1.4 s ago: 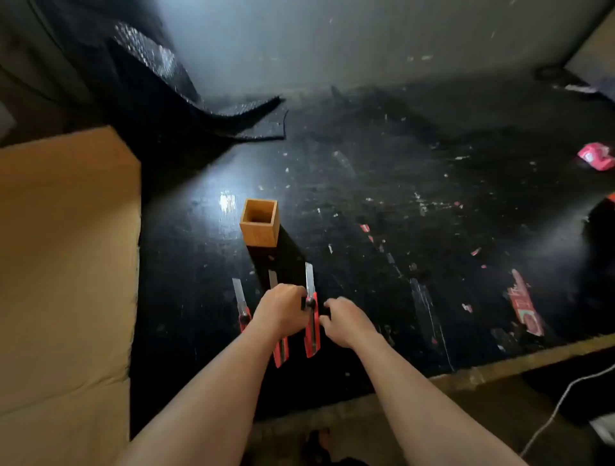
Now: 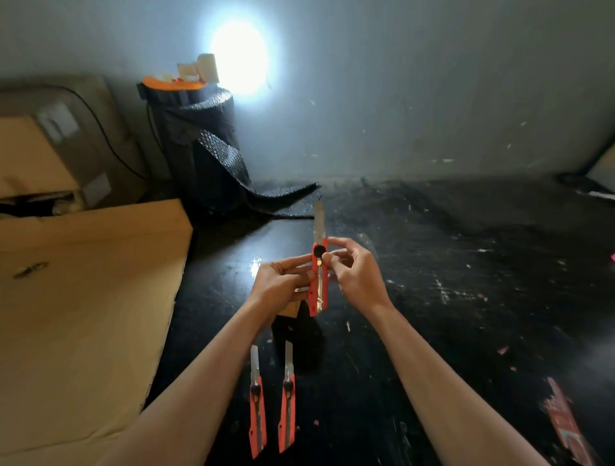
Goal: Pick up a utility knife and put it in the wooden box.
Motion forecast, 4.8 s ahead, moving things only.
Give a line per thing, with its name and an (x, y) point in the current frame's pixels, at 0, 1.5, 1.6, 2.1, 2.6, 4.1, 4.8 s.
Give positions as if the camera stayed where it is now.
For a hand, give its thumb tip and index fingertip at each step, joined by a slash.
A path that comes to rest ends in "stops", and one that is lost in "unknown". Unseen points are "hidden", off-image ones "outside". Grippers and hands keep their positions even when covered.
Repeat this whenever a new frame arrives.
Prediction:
red utility knife: (318, 269) (294, 206) (293, 203) (292, 204) (293, 204) (286, 263) (285, 275)
left hand: (313, 278)/(318, 262) (287, 206)/(291, 186) (285, 202)/(289, 184) (284, 203)/(287, 185) (286, 209)/(289, 188) (281, 298)/(271, 260) (283, 301)/(271, 271)
right hand: (327, 255)/(326, 242) (289, 233)/(297, 218) (288, 234)/(293, 214) (291, 233)/(291, 216) (295, 234)/(294, 221) (287, 255)/(288, 253) (294, 269)/(289, 267)

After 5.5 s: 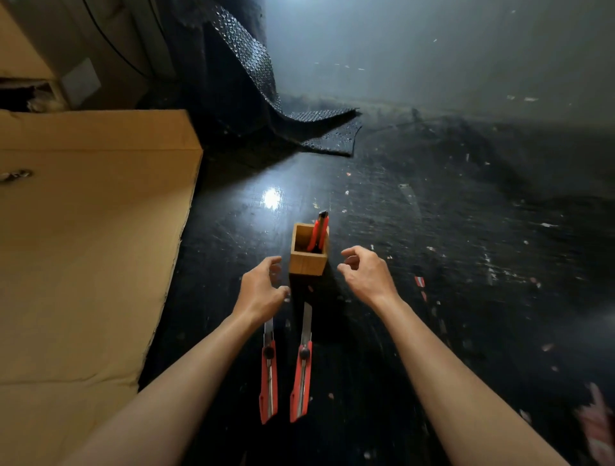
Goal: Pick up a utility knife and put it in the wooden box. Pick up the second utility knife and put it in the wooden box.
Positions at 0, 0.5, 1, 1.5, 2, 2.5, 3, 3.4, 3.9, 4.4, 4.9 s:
red utility knife: (303, 368) (306, 386) (318, 372) (328, 292) (358, 271) (350, 275) (343, 278) (344, 268) (365, 238) (354, 220) (347, 216)
left hand: (290, 289)/(280, 257) (304, 370)/(306, 354) (308, 358)/(315, 341) (308, 284)/(316, 253) (333, 255)/(340, 223) (323, 260)/(338, 229) (327, 247)/(338, 224) (330, 244)/(336, 220) (347, 221)/(362, 184) (344, 204)/(351, 166) (338, 206)/(346, 169)
right hand: (341, 264)/(343, 252) (314, 373)/(312, 360) (322, 359)/(322, 346) (336, 257)/(337, 235) (358, 227)/(351, 205) (350, 263)/(345, 248) (345, 271)/(340, 254) (341, 303)/(338, 283) (341, 280)/(352, 248) (349, 269)/(343, 242) (346, 264)/(339, 242)

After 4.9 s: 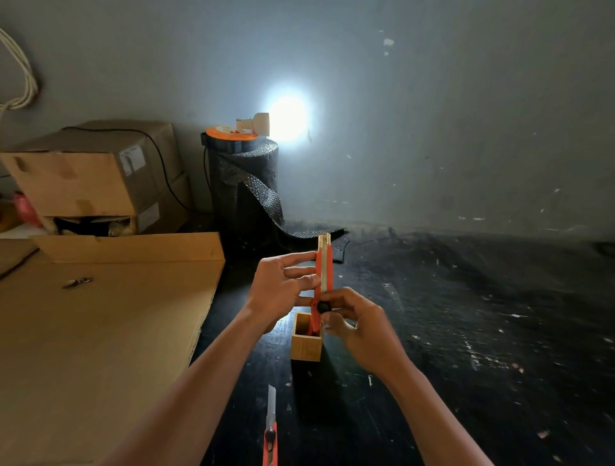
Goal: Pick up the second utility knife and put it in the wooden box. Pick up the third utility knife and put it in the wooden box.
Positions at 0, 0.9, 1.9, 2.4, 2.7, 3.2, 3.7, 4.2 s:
red utility knife: (323, 282) (317, 306) (304, 314) (308, 317) stops
red utility knife: (270, 442) (270, 442) (270, 442) (270, 442) (270, 442) (270, 442) (256, 439) (270, 373)
left hand: (318, 277)/(321, 257) (311, 305)/(314, 285) (302, 332)/(296, 309) (298, 327)/(292, 309) (290, 344)/(285, 324) (266, 435)/(262, 420) outside/(271, 450) (280, 385)/(287, 358)
right hand: (325, 314)/(320, 300) (317, 287)/(318, 270) (304, 292)/(303, 291) (309, 287)/(309, 284) (303, 319)/(305, 313) (283, 426)/(285, 408) outside/(269, 458) (288, 398)/(289, 377)

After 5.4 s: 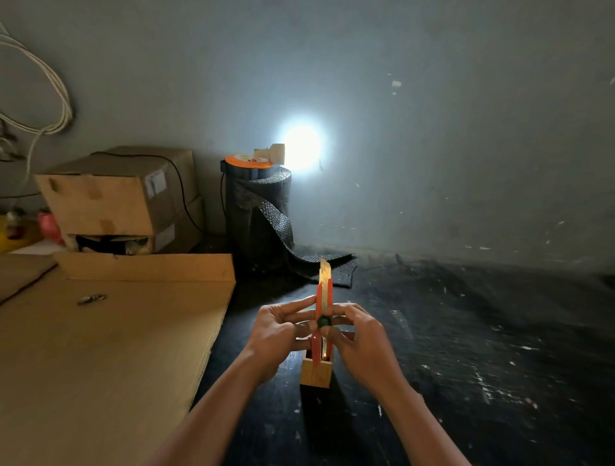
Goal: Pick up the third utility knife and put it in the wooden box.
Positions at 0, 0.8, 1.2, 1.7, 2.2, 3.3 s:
red utility knife: (323, 314) (322, 311) (326, 314) (326, 313) (331, 312) (323, 340)
left hand: (314, 328)/(320, 301) (315, 322)/(318, 293) (317, 324)/(320, 296) (319, 324)/(320, 296) (324, 323)/(328, 295) (316, 358)/(303, 330)
right hand: (323, 327)/(319, 311) (317, 348)/(322, 324) (323, 350)/(324, 328) (325, 348)/(325, 327) (326, 343)/(335, 335) (327, 320)/(328, 319)

